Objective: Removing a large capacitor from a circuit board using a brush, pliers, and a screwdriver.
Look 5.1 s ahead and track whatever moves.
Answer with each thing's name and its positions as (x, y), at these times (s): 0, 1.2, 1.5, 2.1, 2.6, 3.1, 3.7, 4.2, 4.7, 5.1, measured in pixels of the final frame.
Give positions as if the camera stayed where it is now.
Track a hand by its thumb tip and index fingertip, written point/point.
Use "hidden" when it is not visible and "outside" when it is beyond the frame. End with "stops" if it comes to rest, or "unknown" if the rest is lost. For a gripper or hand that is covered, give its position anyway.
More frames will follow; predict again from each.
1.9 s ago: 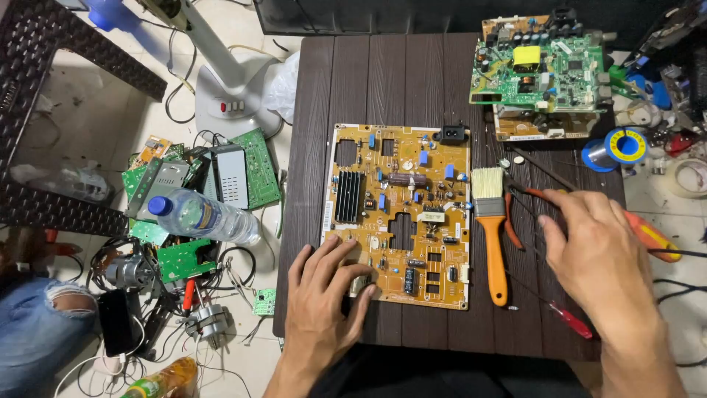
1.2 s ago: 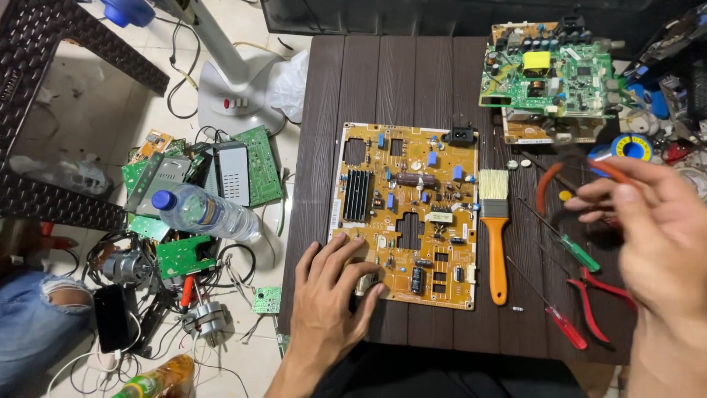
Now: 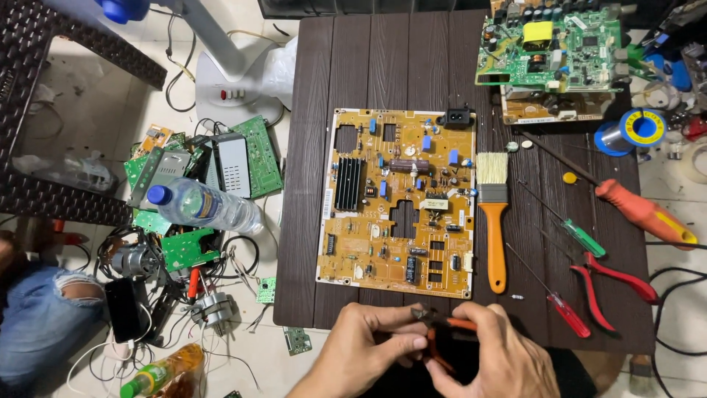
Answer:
orange-handled cutting pliers: (442, 329) (446, 309) (446, 311) (459, 298) (460, 287) (458, 281) (451, 287) stops
green-handled screwdriver: (569, 224) (569, 224) (569, 224) (569, 224) (569, 224) (569, 224) (570, 227) (563, 251) (524, 293) (486, 295)
left hand: (426, 343)/(430, 313) (410, 292)/(412, 256) (411, 292)/(412, 256) (412, 294)/(411, 256) (412, 295)/(409, 240) (418, 287)/(407, 250) (426, 277)/(405, 254) (421, 279)/(406, 248) (418, 268)/(413, 265) (372, 240)/(369, 200)
right hand: (436, 359)/(459, 310) (438, 310)/(455, 291) (435, 311)/(454, 295) (447, 304)/(472, 281) (442, 301)/(480, 266) (437, 303)/(456, 270) (571, 265)/(575, 248) (561, 258)/(569, 244) (525, 302)/(528, 282) (478, 300)/(481, 279)

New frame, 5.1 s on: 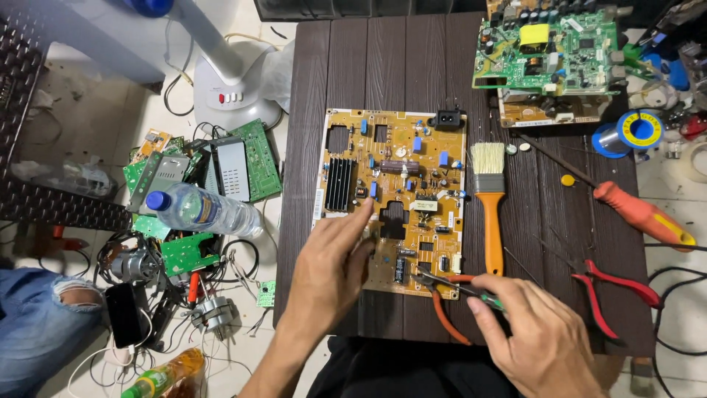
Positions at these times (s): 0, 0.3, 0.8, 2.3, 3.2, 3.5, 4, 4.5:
orange-handled cutting pliers: (444, 292) (444, 292) (453, 296) (547, 224) stops
green-handled screwdriver: (484, 297) (464, 282) (489, 303) (440, 279) (440, 284) (437, 282) (437, 284) (442, 287)
left hand: (370, 244)/(367, 204) (417, 298)/(400, 247) (411, 291)/(397, 253) (405, 292)/(397, 237) (405, 293)/(395, 254) (406, 292)/(396, 256) (406, 293)/(392, 261) (403, 294)/(392, 263)
right hand: (477, 302)/(480, 281) (462, 289)/(465, 279) (460, 335)/(482, 290) (447, 288)/(468, 298) (443, 295)/(465, 302) (439, 285)/(468, 307) (457, 292)/(456, 289) (446, 297)/(456, 293)

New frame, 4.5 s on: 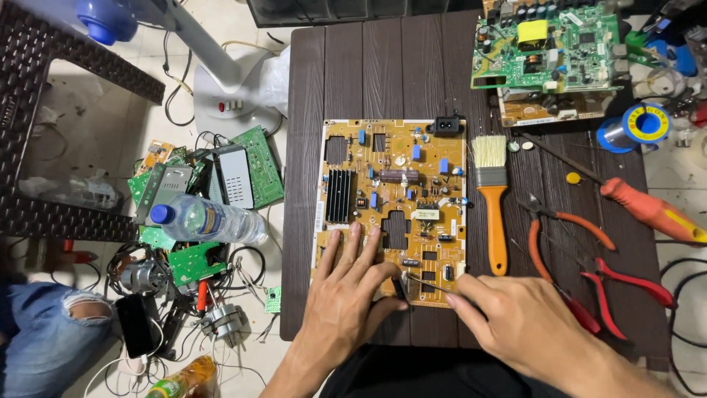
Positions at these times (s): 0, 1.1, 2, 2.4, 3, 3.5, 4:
orange-handled cutting pliers: (552, 224) (552, 224) (552, 224) (552, 224) (549, 226) (549, 226) (543, 253)
green-handled screwdriver: (449, 292) (457, 311) (475, 297) (509, 307) stops
large black capacitor: (399, 287) (403, 312) (403, 311) (404, 309) stops
left hand: (409, 301)/(396, 270) (401, 307)/(396, 316) (425, 321)/(407, 293) (425, 322)/(408, 293) (421, 337)/(391, 308) (398, 318)/(404, 302) (408, 331)/(384, 304)
right hand: (452, 303)/(463, 298) (455, 314)/(462, 308) (485, 298)/(484, 297) (519, 285)/(532, 270) (537, 266)/(556, 231) (534, 272)/(552, 234) (547, 289)/(565, 238)

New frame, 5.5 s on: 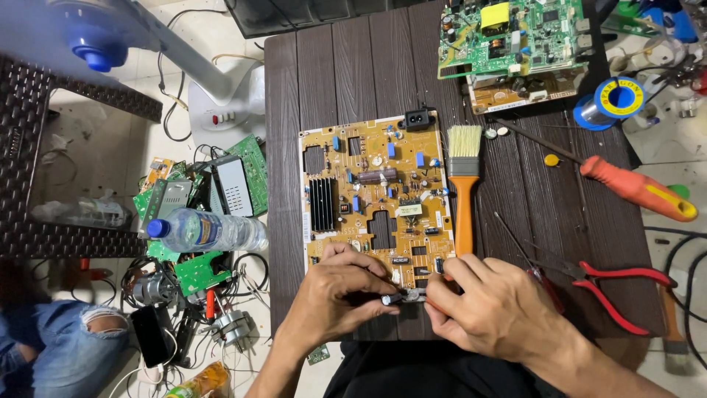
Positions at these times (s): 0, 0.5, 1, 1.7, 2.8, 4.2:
orange-handled cutting pliers: (422, 295) (421, 295) (430, 299) (434, 307) (426, 307) (418, 292)
left hand: (398, 313)/(393, 292) (397, 313)/(393, 291) (393, 309)/(388, 293) (384, 305)/(376, 296) stops
right hand: (432, 297)/(441, 288) (417, 305)/(447, 294) stops

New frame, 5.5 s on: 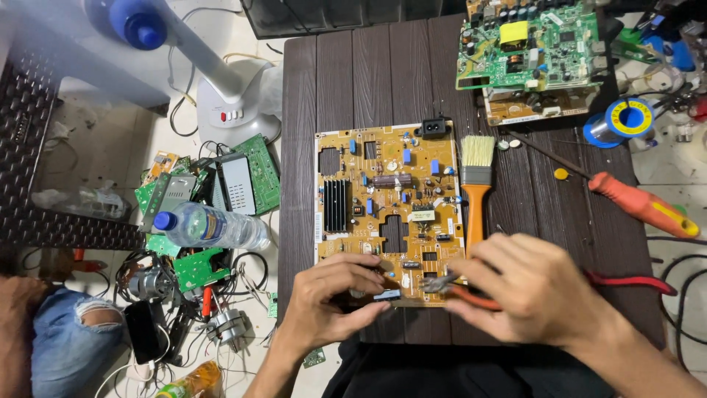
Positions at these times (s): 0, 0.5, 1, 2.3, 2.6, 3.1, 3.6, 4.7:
orange-handled cutting pliers: (461, 290) (541, 223) stops
red long-nose pliers: (613, 282) (609, 292) (607, 298) (487, 320) (472, 318) (474, 318) (472, 319) (475, 312)
large black capacitor: (387, 295) (407, 283) (405, 272) (394, 273) (396, 280) (396, 284) stops
left hand: (390, 308)/(381, 293) (407, 292)/(412, 261) (402, 282)/(408, 261) (391, 285)/(397, 265) (397, 289)/(398, 271) (397, 292)/(400, 274) (401, 293)/(405, 275) (406, 294)/(406, 275)
right hand: (442, 303)/(450, 264) (540, 247)/(557, 220) (589, 318)/(602, 272) (475, 325)/(476, 300) (458, 325)/(459, 296) stops

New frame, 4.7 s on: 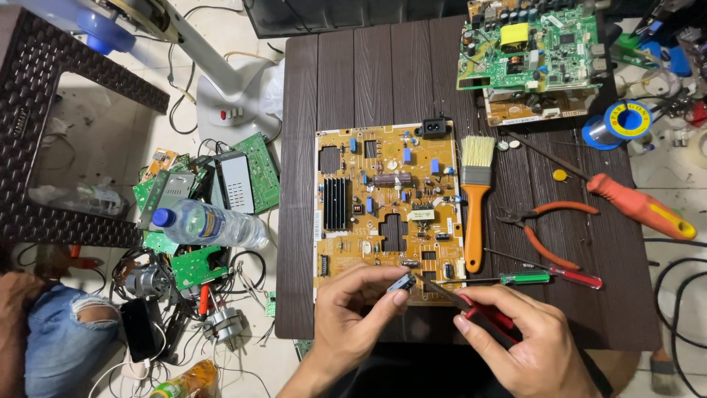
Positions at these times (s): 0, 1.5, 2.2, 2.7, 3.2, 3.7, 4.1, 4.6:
red long-nose pliers: (475, 310) (474, 309) (473, 310) (472, 311) (468, 310) (466, 308) (464, 308) (463, 319)
left hand: (406, 292)/(406, 273) (406, 293)/(408, 268) (395, 286)/(402, 264) (388, 284)/(407, 272) (409, 291)/(408, 271) (406, 295)/(407, 275) stops
right hand: (461, 321)/(459, 294) (461, 320)/(463, 294) (463, 328)/(459, 295) (458, 323)/(455, 294) (456, 317)/(456, 294) (453, 316)/(452, 289) (451, 316)/(451, 290) (450, 329)/(448, 305)

